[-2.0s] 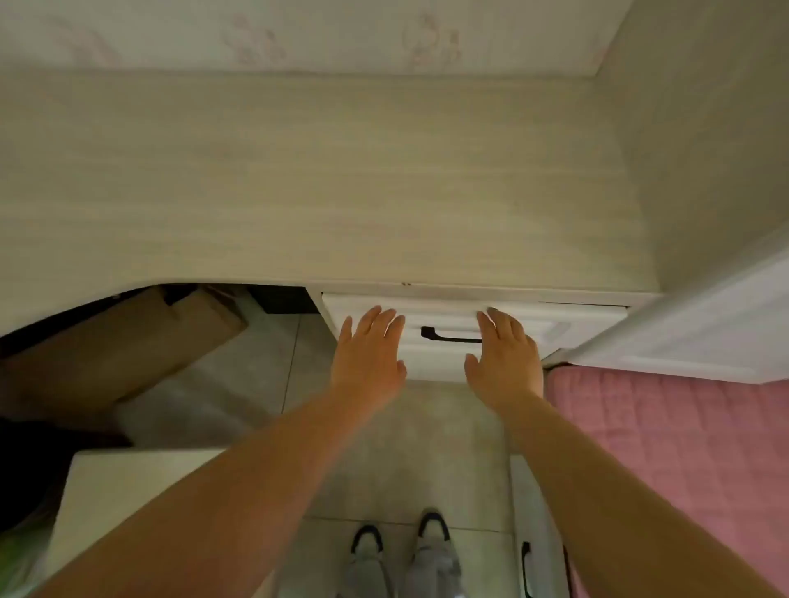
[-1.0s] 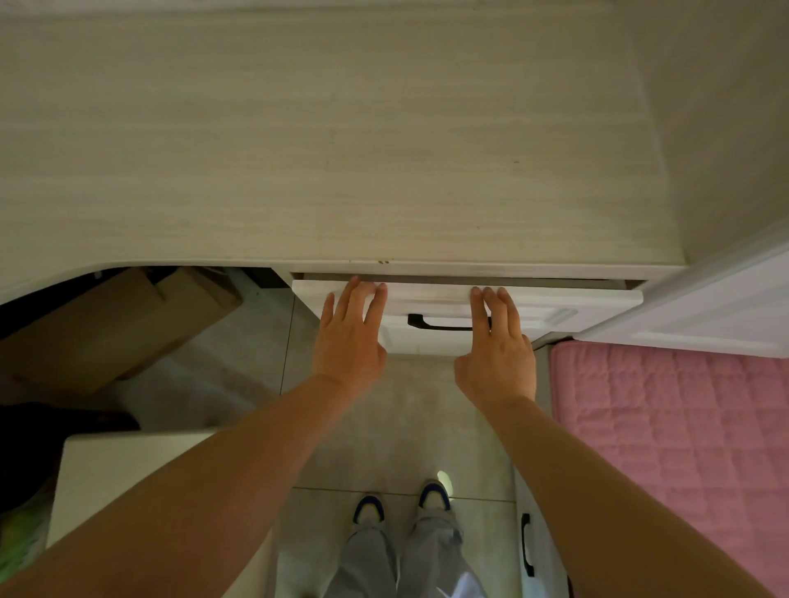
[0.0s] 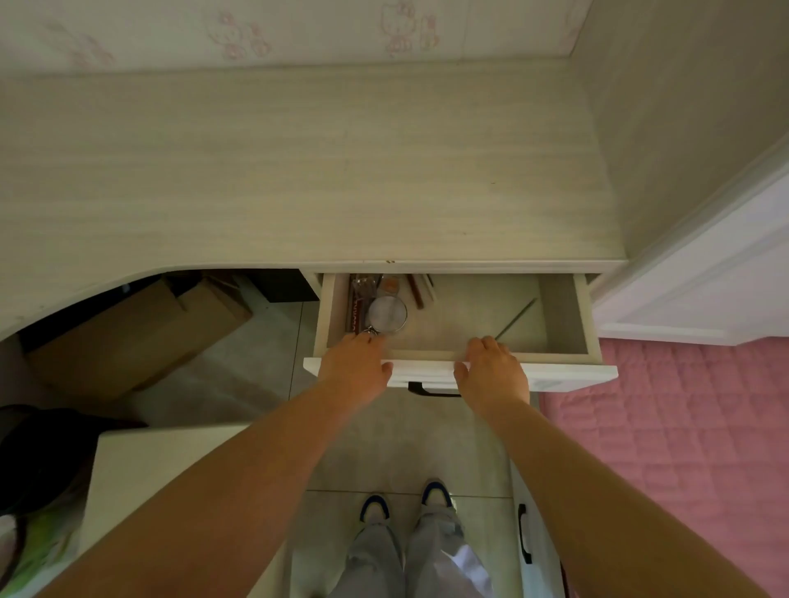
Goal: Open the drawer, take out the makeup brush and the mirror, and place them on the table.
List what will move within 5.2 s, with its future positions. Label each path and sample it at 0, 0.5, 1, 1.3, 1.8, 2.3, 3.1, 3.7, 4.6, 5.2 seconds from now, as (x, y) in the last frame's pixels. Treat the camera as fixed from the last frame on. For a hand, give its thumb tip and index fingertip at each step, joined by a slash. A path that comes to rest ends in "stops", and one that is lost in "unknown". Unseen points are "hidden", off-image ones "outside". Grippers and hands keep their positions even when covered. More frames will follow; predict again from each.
white-fronted wooden drawer: (456, 343) (458, 369) (463, 390) (467, 393) (464, 383) stops
round pocket mirror with key ring: (387, 314) (387, 314) (387, 314) (387, 314) (406, 396) (401, 394) (391, 364) (390, 352) (272, 180) (274, 153)
bunch of thin brushes, liner and red lip gloss: (419, 290) (419, 290) (419, 290) (419, 290) (419, 290) (419, 290) (416, 327) (443, 363) (339, 172) (317, 159)
left hand: (390, 354)/(384, 331) (399, 406)/(382, 417) (387, 440)/(382, 455) (397, 443)/(385, 459) (406, 408)/(406, 380) (406, 415)/(404, 377) (405, 385)/(395, 351) (407, 364)/(396, 339) (291, 182)/(274, 157) (288, 152)/(279, 122)
right hand: (460, 355)/(468, 349) (457, 416)/(468, 409) (465, 449)/(468, 455) (466, 454)/(477, 469) (500, 412)/(500, 421) (508, 396)/(514, 382) (415, 340)/(434, 330) (436, 365)/(442, 381) (332, 176)/(339, 175) (301, 152)/(312, 125)

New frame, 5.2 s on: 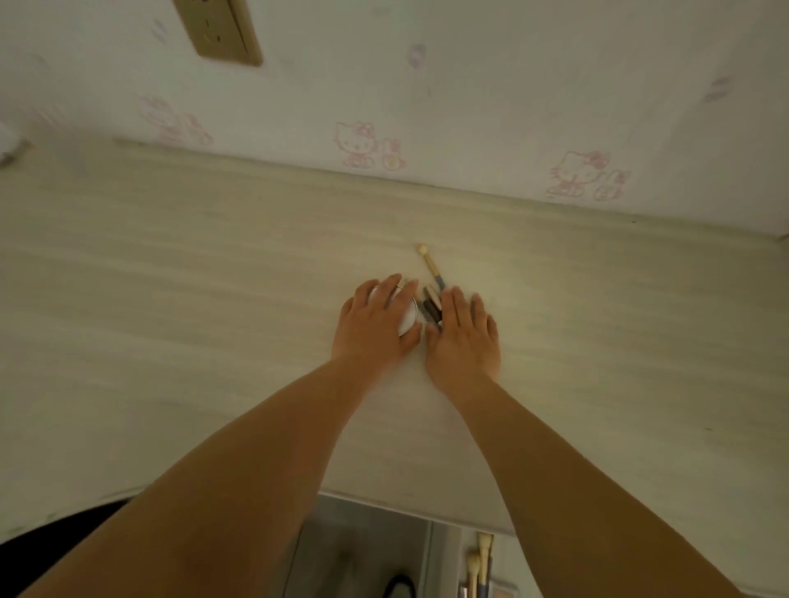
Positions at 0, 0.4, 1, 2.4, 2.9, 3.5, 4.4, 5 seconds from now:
bunch of thin brushes, liner and red lip gloss: (435, 306) (448, 318) stops
bunch of makeup brushes and Colorkey pencil: (477, 571) (477, 571) (477, 571) outside outside (480, 594) outside outside
pair of small square eyeshadow cases: (499, 591) (499, 591) (499, 591) outside outside outside outside outside
left hand: (419, 318)/(411, 273) (434, 330)/(429, 278) outside outside outside outside outside outside
right hand: (434, 318)/(451, 282) (457, 339)/(471, 307) outside outside/(533, 568) outside outside outside outside

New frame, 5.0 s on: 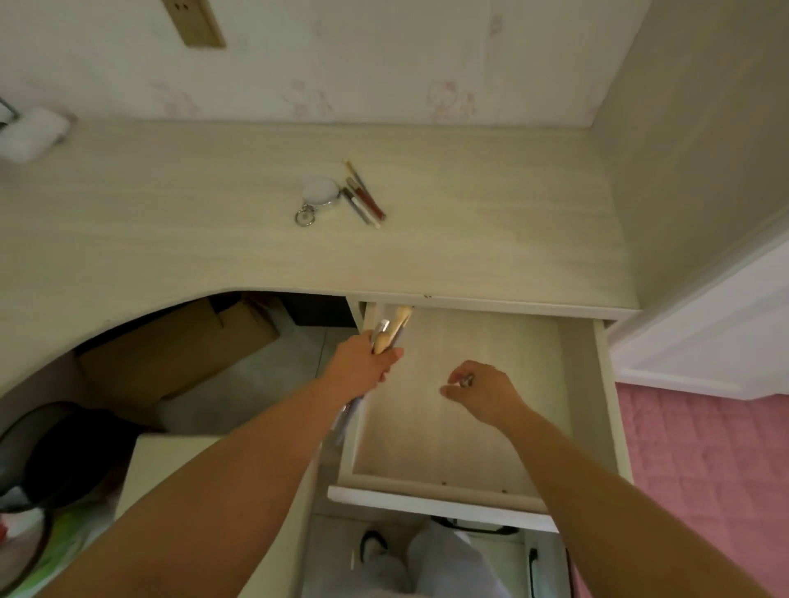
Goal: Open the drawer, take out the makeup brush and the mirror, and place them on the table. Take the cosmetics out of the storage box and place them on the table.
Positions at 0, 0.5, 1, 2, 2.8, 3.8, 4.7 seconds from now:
white-fronted wooden drawer: (475, 419) (475, 419) (475, 419) (475, 419) (475, 419) (480, 412) (481, 403)
bunch of makeup brushes and Colorkey pencil: (372, 358) (308, 284) (293, 252) (296, 225) (290, 222) stops
pair of small square eyeshadow cases: (465, 381) (370, 267) (331, 234) (325, 218) stops
left hand: (402, 348)/(391, 355) (320, 266)/(321, 273) (293, 229)/(294, 236) (290, 203)/(257, 193) (303, 254)/(277, 233) (455, 521)/(440, 514) (429, 467)/(431, 449)
right hand: (442, 387)/(449, 381) (363, 272)/(366, 256) (336, 224)/(337, 222) (329, 203)/(344, 207) (362, 261)/(372, 244) (487, 505)/(489, 502) (496, 477)/(487, 460)

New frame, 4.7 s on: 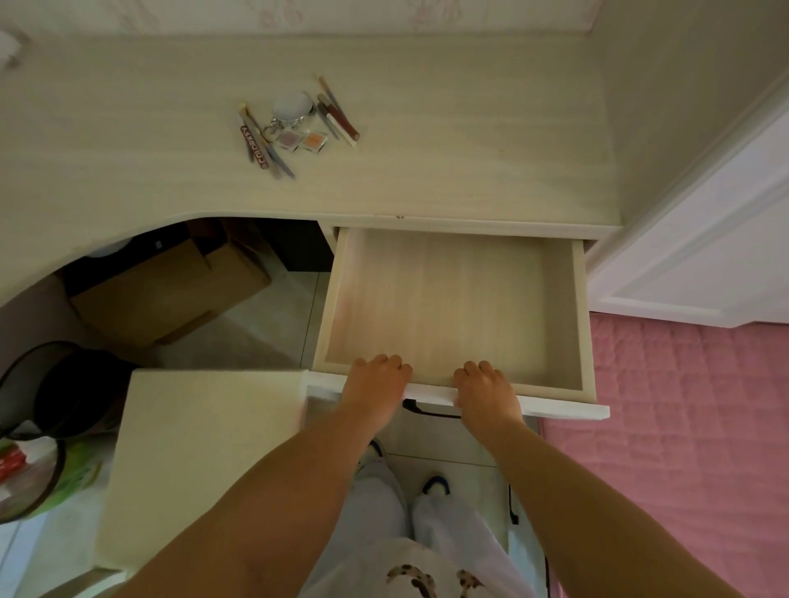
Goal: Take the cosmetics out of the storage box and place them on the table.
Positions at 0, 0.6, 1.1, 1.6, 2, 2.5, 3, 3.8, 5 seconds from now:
white-fronted wooden drawer: (456, 327) (460, 290) (461, 267) (460, 247) (458, 246) (468, 267) (468, 267) (468, 267) hidden
left hand: (399, 384)/(403, 369) (408, 294)/(413, 284) (419, 255)/(437, 196) (429, 239)/(440, 178) (429, 237)/(441, 178) (445, 211)/(455, 168) (562, 242)/(611, 193) outside unknown
right hand: (464, 392)/(457, 378) (471, 317)/(470, 305) (468, 286)/(464, 253) (459, 236)/(470, 178) (465, 265)/(472, 198) (483, 211)/(492, 177) (600, 261)/(648, 235) outside outside

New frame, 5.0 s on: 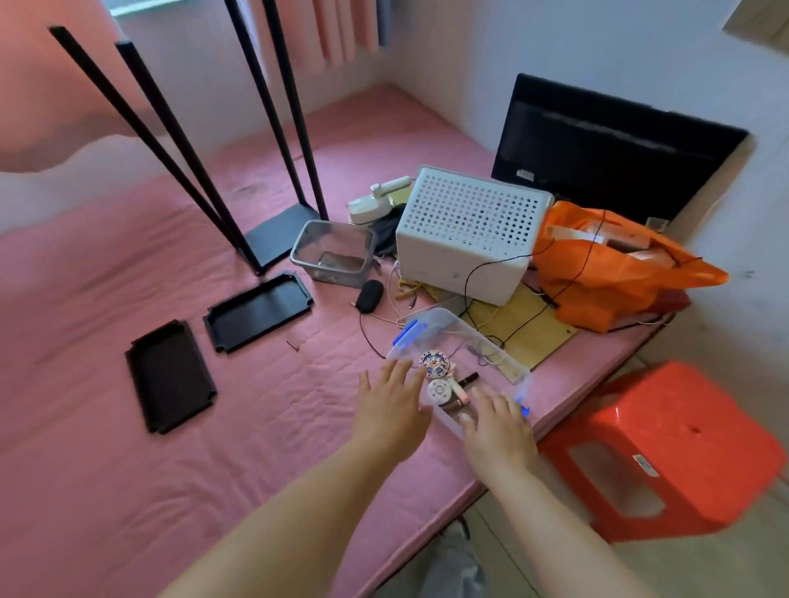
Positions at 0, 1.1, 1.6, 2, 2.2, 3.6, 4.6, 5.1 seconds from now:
round white patterned compact: (439, 391) (442, 384) (443, 392) (442, 390) (437, 376) (429, 356) outside hidden
bunch of lipstick and cosmetic tubes: (460, 392) (452, 380) (459, 392) (463, 395) (462, 396) (470, 376) outside hidden
left hand: (430, 399)/(423, 359) (435, 386)/(434, 361) (441, 395)/(441, 376) (446, 398)/(438, 373) (440, 380)/(426, 366) (448, 354)/(428, 356) outside unknown
right hand: (462, 411)/(473, 381) (453, 378)/(451, 367) (469, 388)/(466, 380) (470, 391)/(468, 385) (464, 394)/(464, 388) (462, 381)/(461, 384) outside unknown

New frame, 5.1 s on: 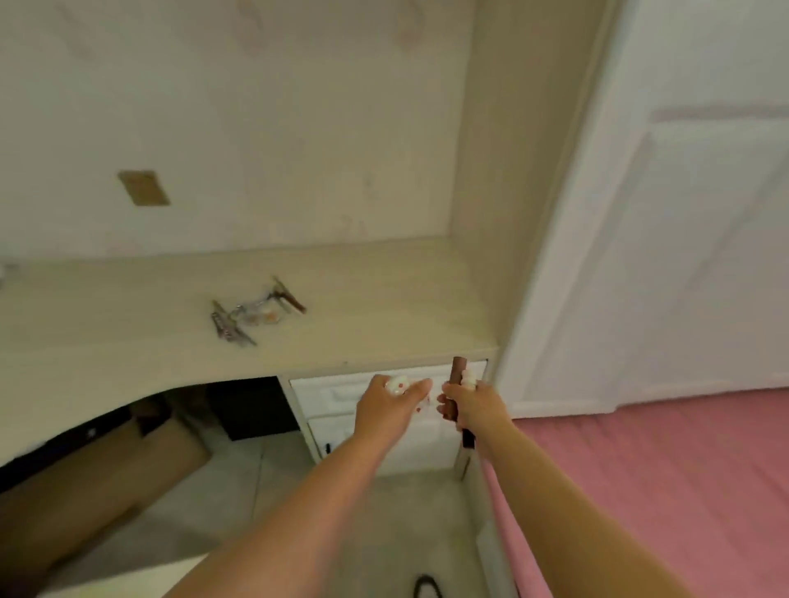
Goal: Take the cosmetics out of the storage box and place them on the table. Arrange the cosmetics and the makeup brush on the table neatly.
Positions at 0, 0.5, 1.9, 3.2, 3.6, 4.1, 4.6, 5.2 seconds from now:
round white patterned compact: (402, 390) (298, 316) (191, 291) (190, 293) (190, 293) hidden hidden hidden
bunch of lipstick and cosmetic tubes: (460, 395) (339, 312) (216, 289) (217, 289) (217, 289) hidden hidden hidden
left hand: (428, 376)/(403, 381) (313, 299)/(300, 320) (191, 286)/(188, 291) (318, 277)/(322, 263) (469, 373)/(481, 336) outside unknown
right hand: (444, 387)/(445, 390) (329, 315)/(330, 315) (208, 289)/(224, 288) (341, 282)/(355, 268) (494, 385)/(522, 363) outside unknown

